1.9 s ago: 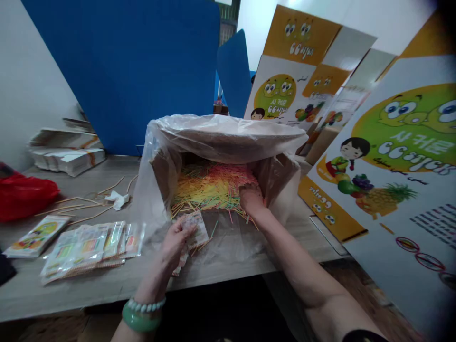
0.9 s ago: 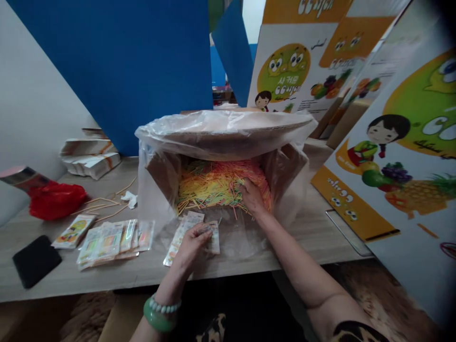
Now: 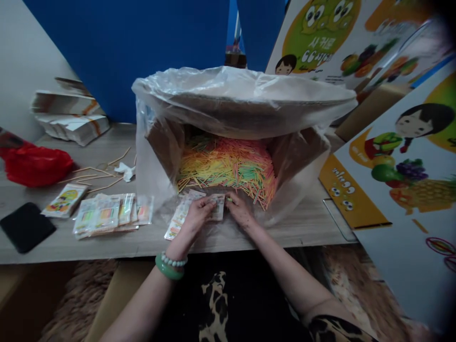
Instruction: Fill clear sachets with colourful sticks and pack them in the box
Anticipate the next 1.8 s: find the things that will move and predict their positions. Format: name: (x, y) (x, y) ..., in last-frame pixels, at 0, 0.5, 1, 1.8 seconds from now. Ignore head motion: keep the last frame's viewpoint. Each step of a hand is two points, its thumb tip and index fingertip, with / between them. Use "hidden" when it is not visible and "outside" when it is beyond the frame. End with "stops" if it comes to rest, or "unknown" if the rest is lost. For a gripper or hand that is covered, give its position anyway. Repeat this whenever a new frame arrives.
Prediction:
clear printed sachet: (214, 206) (214, 212) (215, 209) (200, 207)
bunch of green sticks: (229, 199) (235, 192) (219, 196) (201, 208)
left hand: (220, 202)/(221, 202) (217, 207)/(207, 214) (219, 208)/(209, 215) (204, 198)/(207, 199)
right hand: (226, 201)/(222, 199) (237, 180)/(236, 182) (220, 185)/(221, 188) (208, 203)/(211, 209)

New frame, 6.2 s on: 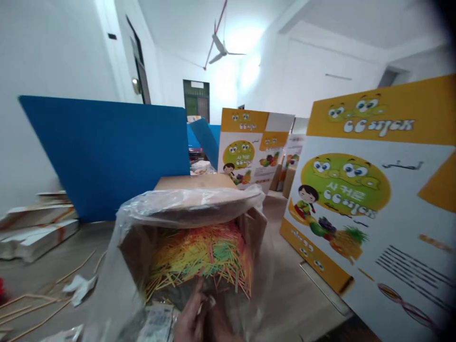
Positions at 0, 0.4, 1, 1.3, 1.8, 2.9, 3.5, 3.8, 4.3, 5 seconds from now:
clear printed sachet: (207, 304) (195, 302) (176, 325) (175, 327) (174, 325) (165, 333) (160, 324) (148, 339) outside outside
bunch of green sticks: hidden hidden (196, 299) (186, 294) (183, 291) (167, 316) (160, 326) outside outside outside
left hand: (205, 308)/(210, 296) (196, 294)/(198, 293) (190, 314)/(191, 319) (189, 314)/(185, 325) (189, 315)/(181, 330) (187, 323)/(187, 326) (167, 309)/(174, 317) (164, 317)/(169, 325) (67, 339)/(64, 337) (146, 316)/(150, 315)
right hand: (191, 301)/(187, 305) (199, 296)/(196, 297) (205, 292)/(204, 292) (199, 281)/(201, 283) (197, 275)/(199, 278) (186, 294)/(190, 296) (184, 317)/(179, 318) (177, 329)/(178, 336) (182, 326)/(177, 331) (242, 258)/(238, 255)

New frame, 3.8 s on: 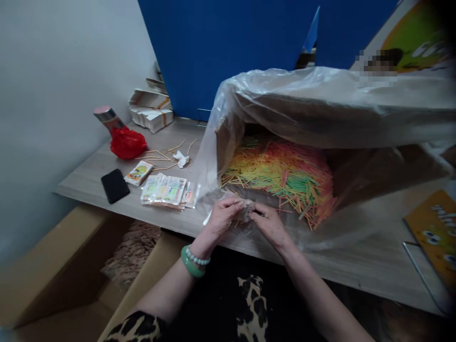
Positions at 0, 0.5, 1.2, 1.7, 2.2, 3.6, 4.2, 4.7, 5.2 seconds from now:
clear printed sachet: (242, 210) (150, 191) stops
clear printed sachet: hidden (226, 206) (228, 205) (234, 202) (234, 207) (250, 211) (250, 214) (251, 210) (243, 209)
bunch of green sticks: (242, 211) (199, 200) (150, 188) stops
bunch of pink sticks: hidden hidden hidden hidden hidden (272, 209) (273, 195) (252, 204) (243, 209)
left hand: (244, 202)/(245, 208) (180, 181)/(178, 179) (223, 194)/(224, 194) (239, 202)/(235, 196) (240, 207)/(235, 203) (255, 209)/(251, 211) (254, 213)/(243, 217) (255, 209)/(254, 214) (249, 208)/(252, 206)
right hand: (248, 213)/(247, 217) (247, 212)/(243, 213) (324, 197)/(317, 191) (327, 184)/(322, 181) (324, 186)/(317, 179) (270, 210)/(268, 207) (275, 185)/(274, 187) (251, 203)/(250, 203) (253, 209)/(255, 215)

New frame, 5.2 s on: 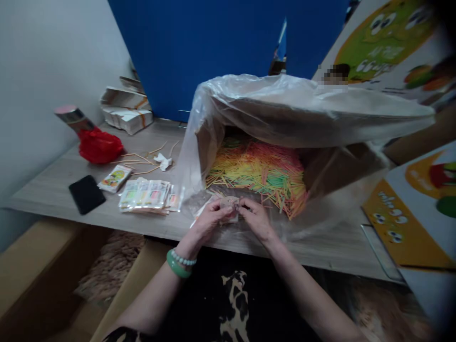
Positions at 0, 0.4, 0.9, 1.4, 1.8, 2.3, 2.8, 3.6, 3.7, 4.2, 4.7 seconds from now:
clear printed sachet: (228, 209) (173, 201) (156, 195) stops
clear printed sachet: hidden (212, 211) (212, 211) (212, 210) (207, 205) (217, 205) (243, 214) (242, 208) (234, 205) (238, 211) (232, 211)
bunch of pink sticks: (228, 209) (175, 203) (155, 197) stops
bunch of orange sticks: hidden hidden hidden hidden hidden hidden (244, 204) (257, 197) (257, 197) (250, 204) (258, 198)
left hand: (234, 208)/(237, 205) (183, 191)/(180, 195) (187, 191)/(184, 191) (210, 203)/(206, 201) (206, 197)/(202, 200) (218, 201)/(214, 198) (239, 218)/(246, 221) (241, 215)/(249, 219) (238, 212)/(242, 213) (247, 207)/(244, 209) (238, 210)/(227, 217)
right hand: (238, 208)/(240, 214) (236, 213)/(233, 212) (240, 214)/(234, 216) (305, 207)/(296, 202) (297, 205)/(291, 202) (288, 196)/(284, 198) (244, 203)/(243, 205) (252, 198)/(256, 191) (254, 199)/(255, 193) (252, 203)/(248, 203) (266, 189)/(266, 191)

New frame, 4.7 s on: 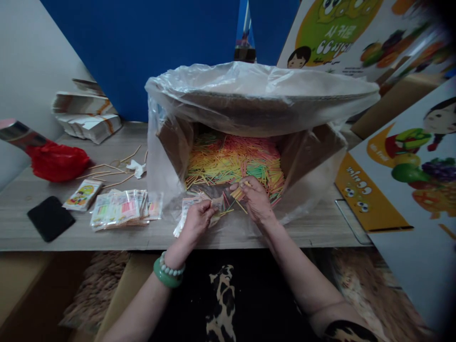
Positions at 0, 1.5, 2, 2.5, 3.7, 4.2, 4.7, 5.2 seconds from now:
clear printed sachet: (214, 209) (160, 205) stops
clear printed sachet: hidden (191, 213) (191, 213) (198, 202) (195, 201) (207, 205) (236, 205) (232, 204)
bunch of orange sticks: (238, 192) (162, 206) (158, 206) stops
left hand: (218, 208)/(207, 216) (164, 191)/(164, 197) (181, 202)/(183, 206) (198, 200)/(194, 205) (200, 203)/(197, 193) (218, 204)/(217, 202) (243, 209)/(245, 213) (228, 207)/(231, 207)
right hand: (240, 183)/(241, 184) (210, 211)/(201, 211) (204, 227)/(191, 225) (238, 210)/(228, 209) (282, 189)/(277, 186) (236, 204)/(234, 203) (238, 206)/(233, 203) unknown

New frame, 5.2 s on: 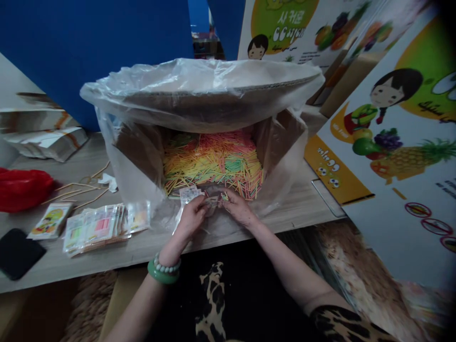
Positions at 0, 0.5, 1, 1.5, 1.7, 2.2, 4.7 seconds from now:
clear printed sachet: (212, 203) (207, 213) (206, 215) (205, 216) (204, 215) (201, 208) (120, 214)
bunch of yellow-green sticks: (224, 201) (223, 200) (228, 191) (212, 191) (207, 197) (203, 204) (121, 213)

